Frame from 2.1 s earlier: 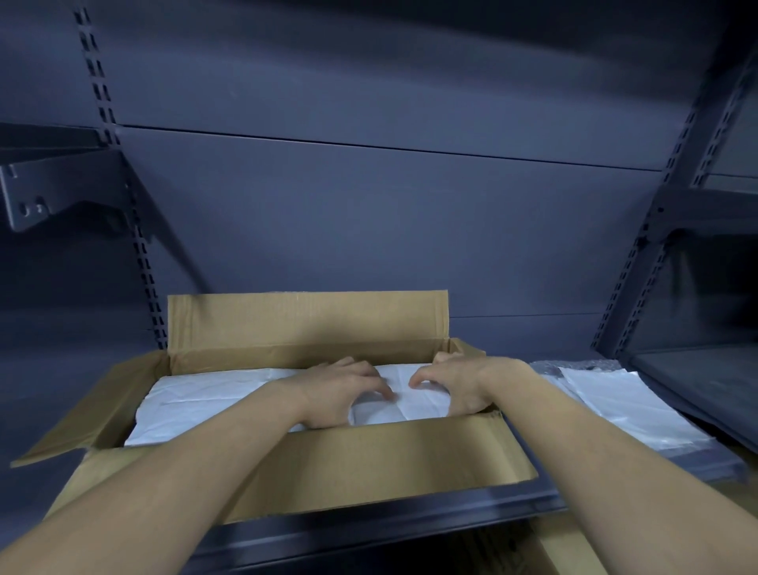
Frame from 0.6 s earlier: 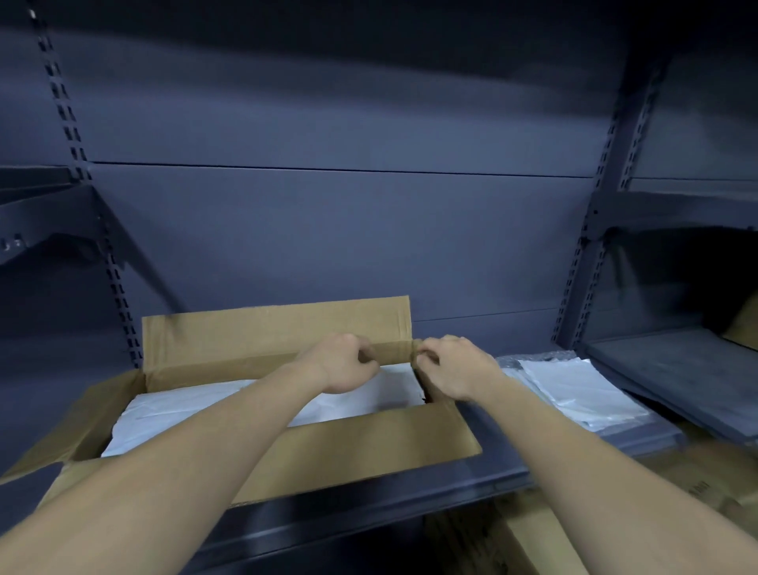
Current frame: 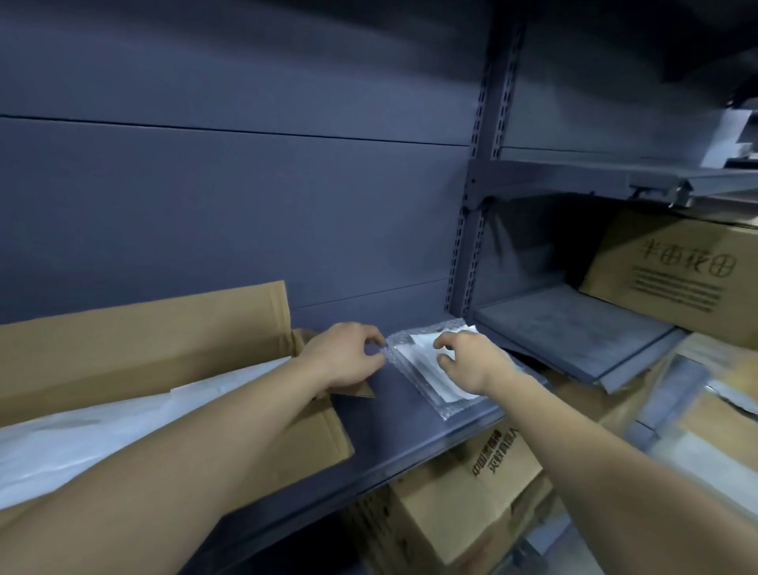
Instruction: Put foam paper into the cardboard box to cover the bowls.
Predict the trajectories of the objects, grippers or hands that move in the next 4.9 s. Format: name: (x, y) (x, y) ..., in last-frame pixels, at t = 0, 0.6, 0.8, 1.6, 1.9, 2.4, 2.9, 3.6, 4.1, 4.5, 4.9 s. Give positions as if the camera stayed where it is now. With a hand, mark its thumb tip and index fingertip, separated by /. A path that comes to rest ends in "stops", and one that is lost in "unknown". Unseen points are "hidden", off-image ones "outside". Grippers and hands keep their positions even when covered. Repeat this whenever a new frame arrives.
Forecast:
white foam sheet: (444, 356) (457, 352) (451, 350) (396, 295) (332, 287) (93, 318) outside outside outside outside outside
left hand: (380, 353)/(384, 342) (418, 380)/(423, 366) (418, 371)/(421, 337) (372, 290)/(358, 302) (295, 277)/(288, 288) (62, 323)/(18, 347) outside outside outside outside outside
right hand: (440, 352)/(435, 343) (468, 366)/(460, 363) (469, 351)/(464, 351) (429, 309)/(417, 263) (384, 302)/(378, 251) (198, 308)/(182, 262) (37, 332)/(74, 250) (17, 406)/(1, 362) outside outside outside

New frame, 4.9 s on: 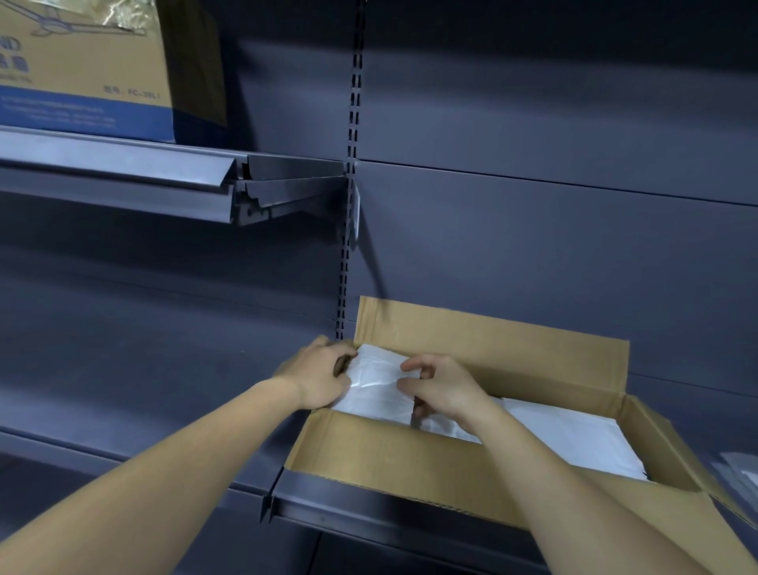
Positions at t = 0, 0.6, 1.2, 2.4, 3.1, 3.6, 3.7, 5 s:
left hand: (350, 374)/(358, 349) (371, 382)/(370, 359) (345, 392)/(356, 380) (411, 371)/(410, 364) (642, 428)/(636, 421) outside outside outside
right hand: (402, 383)/(401, 365) (402, 370)/(407, 357) (378, 410)/(377, 369) (455, 378)/(446, 367) (702, 443)/(689, 424) outside outside outside

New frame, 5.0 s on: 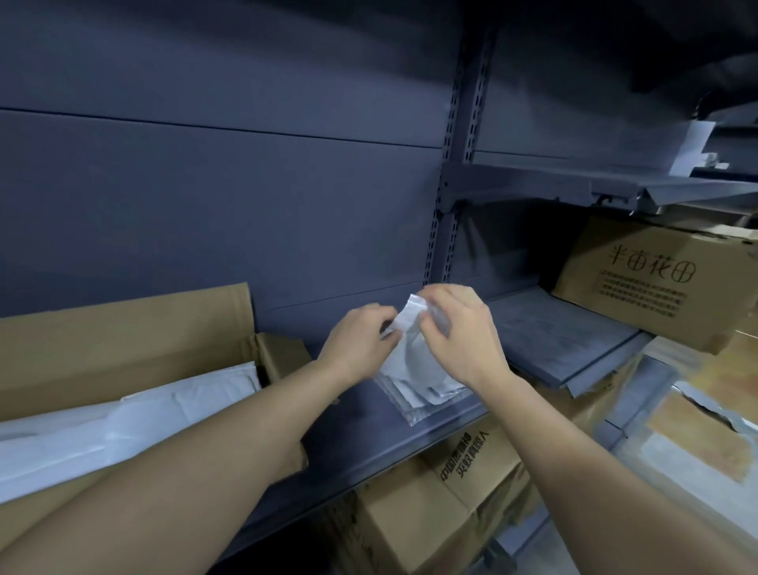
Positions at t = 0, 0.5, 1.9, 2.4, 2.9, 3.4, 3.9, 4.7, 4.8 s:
white foam sheet: (417, 338) (330, 284) (217, 390) (230, 385) (232, 380) (228, 399) stops
left hand: (396, 328)/(387, 337) (276, 279)/(266, 291) (167, 385)/(175, 357) (209, 386)/(214, 357) (234, 411)/(252, 370) (218, 410)/(231, 380) (203, 427)/(212, 389) (200, 436)/(216, 378) (197, 438)/(216, 381)
right hand: (424, 313)/(418, 294) (356, 296)/(406, 235) (261, 336)/(261, 314) (250, 351)/(247, 319) (248, 345)/(243, 318) (238, 388)/(220, 367) (234, 419)/(222, 366) (257, 414)/(228, 359) (254, 415)/(226, 369)

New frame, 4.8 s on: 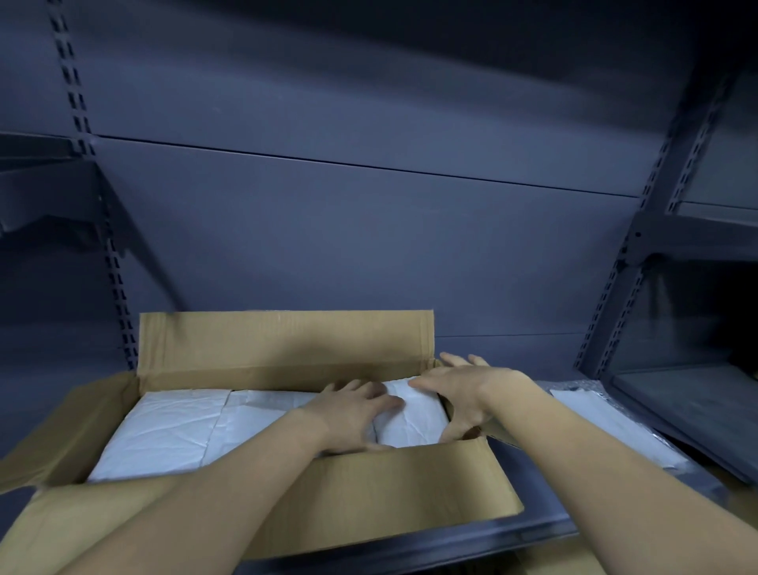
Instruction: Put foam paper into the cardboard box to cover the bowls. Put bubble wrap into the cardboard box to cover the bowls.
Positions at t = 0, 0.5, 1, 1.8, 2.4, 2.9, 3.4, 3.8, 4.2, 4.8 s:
clear bubble wrap piece: hidden hidden hidden hidden hidden (601, 451) (624, 416) (638, 400) (596, 364) (358, 327)
left hand: (395, 446)/(405, 396) (400, 431)/(394, 393) (396, 392)/(389, 374) (497, 394)/(491, 375) (602, 445)/(599, 422) (604, 476)/(594, 453) (612, 420)/(616, 381) (615, 377)/(615, 381) (565, 341)/(571, 347) (332, 306)/(305, 303)
right hand: (443, 438)/(412, 386) (432, 435)/(425, 399) (430, 382)/(419, 361) (542, 401)/(534, 377) (639, 454)/(631, 435) (633, 455)/(621, 450) (662, 420)/(647, 408) (653, 397)/(676, 336) (625, 356)/(669, 296) (390, 313)/(427, 244)

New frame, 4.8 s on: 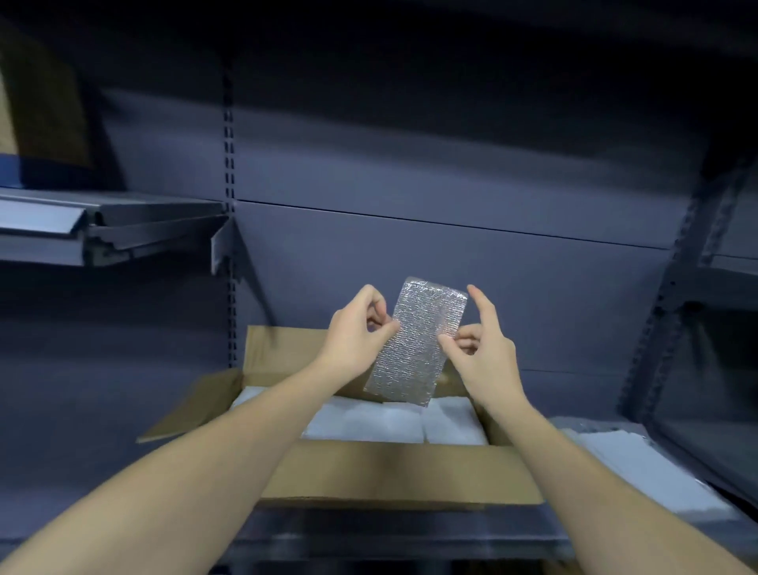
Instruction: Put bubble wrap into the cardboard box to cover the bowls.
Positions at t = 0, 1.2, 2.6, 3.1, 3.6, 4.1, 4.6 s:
clear bubble wrap piece: (416, 341) (249, 402) (252, 405) (250, 405) (252, 406) (249, 409) (270, 420)
left hand: (397, 325)/(379, 321) (258, 407)/(260, 392) (244, 438)/(260, 404) (249, 440)/(272, 388) (246, 444)/(272, 389) (255, 428)/(267, 385) (316, 400)/(321, 376)
right hand: (440, 332)/(470, 283) (262, 417)/(283, 410) (261, 439)/(262, 392) (253, 433)/(262, 385) (249, 421)/(257, 376) (257, 403)/(271, 389) (349, 397)/(352, 377)

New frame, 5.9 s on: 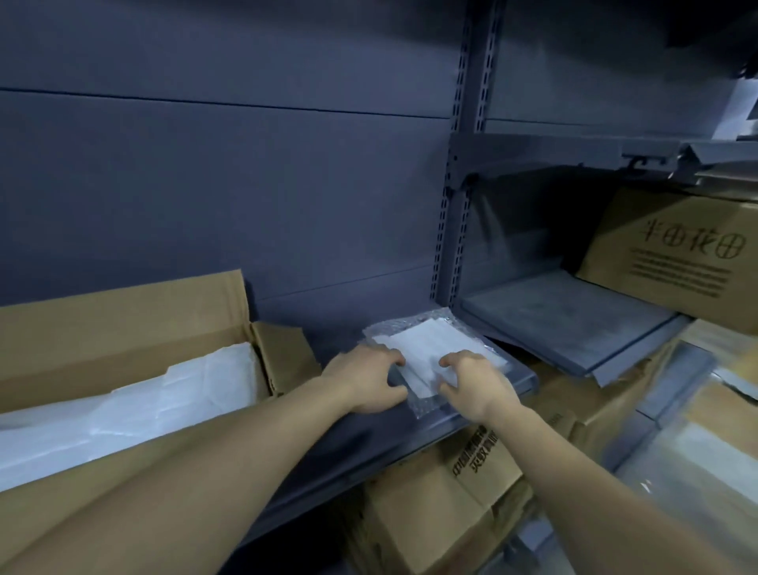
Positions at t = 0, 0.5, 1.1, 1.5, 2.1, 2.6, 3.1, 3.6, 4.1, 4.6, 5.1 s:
clear bubble wrap piece: (420, 377) (436, 378) (433, 346) (414, 318) (255, 310) outside outside outside outside outside outside
left hand: (405, 383)/(405, 355) (430, 405)/(430, 379) (424, 333)/(425, 329) (390, 297)/(393, 301) (229, 303)/(200, 232) outside outside outside outside outside outside
right hand: (438, 377)/(440, 355) (458, 372)/(457, 371) (450, 339)/(450, 337) (456, 319)/(473, 263) (310, 301)/(308, 244) (75, 334)/(63, 296) outside outside outside/(22, 437) outside outside

